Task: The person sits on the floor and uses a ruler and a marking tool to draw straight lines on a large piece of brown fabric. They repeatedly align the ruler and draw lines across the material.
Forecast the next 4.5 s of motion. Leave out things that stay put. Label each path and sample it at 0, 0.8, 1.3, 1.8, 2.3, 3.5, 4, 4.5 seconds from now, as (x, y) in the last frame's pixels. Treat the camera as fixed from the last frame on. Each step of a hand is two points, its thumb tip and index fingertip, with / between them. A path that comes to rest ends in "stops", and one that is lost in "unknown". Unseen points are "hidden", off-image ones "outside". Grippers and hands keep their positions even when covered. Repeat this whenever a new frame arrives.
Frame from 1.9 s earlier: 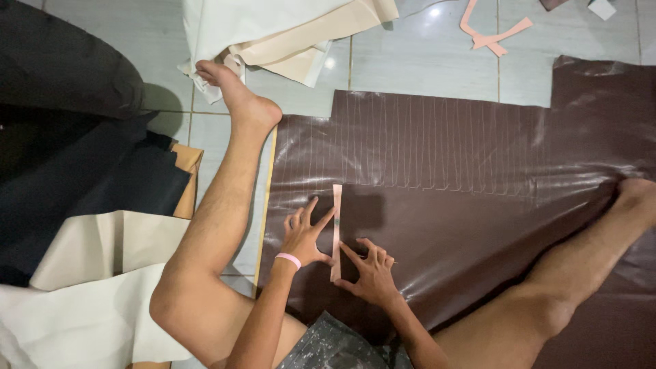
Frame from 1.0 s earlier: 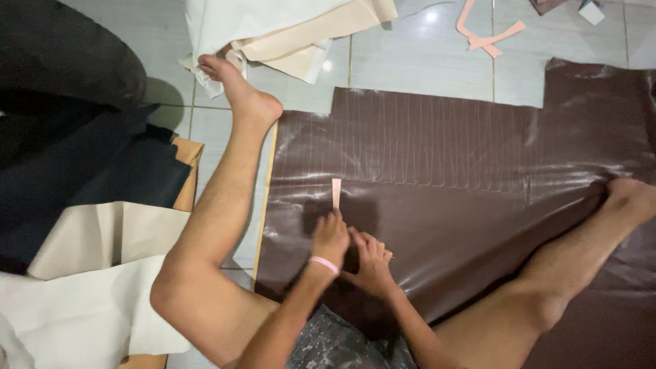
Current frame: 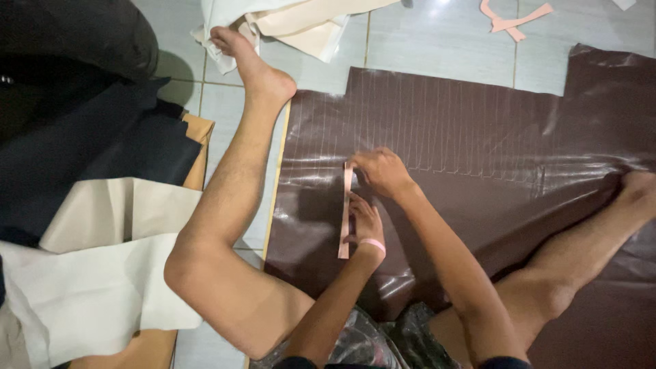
pink strip ruler template: (345, 210) (346, 212) (348, 211) (347, 212) (347, 213) (364, 226) (359, 214) (355, 214)
thin marking pen: (350, 164) (353, 265) (361, 207) (359, 203) (367, 180) (401, 219) hidden hidden
left hand: (343, 239)/(358, 207) (343, 243)/(343, 200) (344, 245)/(343, 203) (344, 245)/(343, 202) (345, 247)/(344, 198) (358, 261)/(365, 206) (346, 242)/(347, 192) (351, 247)/(354, 194)
right hand: (357, 170)/(349, 168) (371, 274)/(354, 265) (376, 220)/(365, 209) (370, 205)/(362, 200) (376, 185)/(369, 179) (399, 226)/(397, 219) (357, 263)/(364, 225) (356, 263)/(361, 225)

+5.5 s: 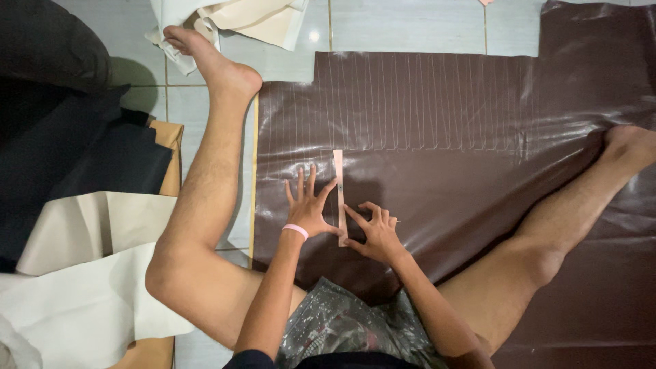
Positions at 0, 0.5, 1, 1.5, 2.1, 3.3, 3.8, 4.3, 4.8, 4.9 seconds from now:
pink strip ruler template: (340, 198) (342, 193) (345, 198) (349, 200) (347, 200) (361, 183) (374, 203) (362, 205) stops
thin marking pen: hidden (332, 227) (346, 190) (356, 160) (363, 247) (431, 218) (419, 223) (419, 230) stops
left hand: (341, 238)/(336, 179) (362, 223)/(361, 209) (359, 220)/(359, 205) (350, 226)/(348, 183) (348, 237)/(345, 179) (376, 196)/(370, 185) (370, 193)/(361, 180) (358, 230)/(353, 177) (358, 236)/(354, 179) (357, 236)/(353, 179)
right hand: (346, 245)/(347, 210) (342, 234)/(335, 228) (352, 198)/(346, 198) (368, 171)/(362, 159) (379, 251)/(365, 246) (440, 220)/(435, 219) (405, 231)/(406, 215) (370, 251)/(368, 216) stops

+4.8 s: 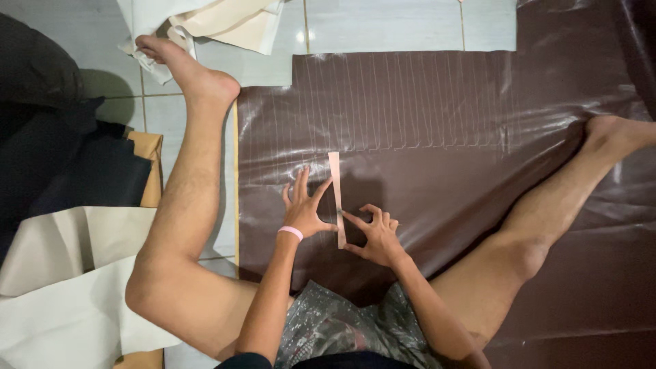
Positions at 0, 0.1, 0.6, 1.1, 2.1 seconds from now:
thin marking pen: (397, 224) (396, 224) (397, 224) (327, 223) (348, 152)
left hand: (338, 233)/(332, 177) (338, 234)/(331, 177) (339, 236)/(331, 176) (355, 217)/(360, 203) (348, 216)/(343, 189)
right hand: (348, 249)/(345, 214) (348, 249)/(344, 214) (348, 250)/(343, 215) (340, 231)/(328, 221) (353, 154)/(346, 150)

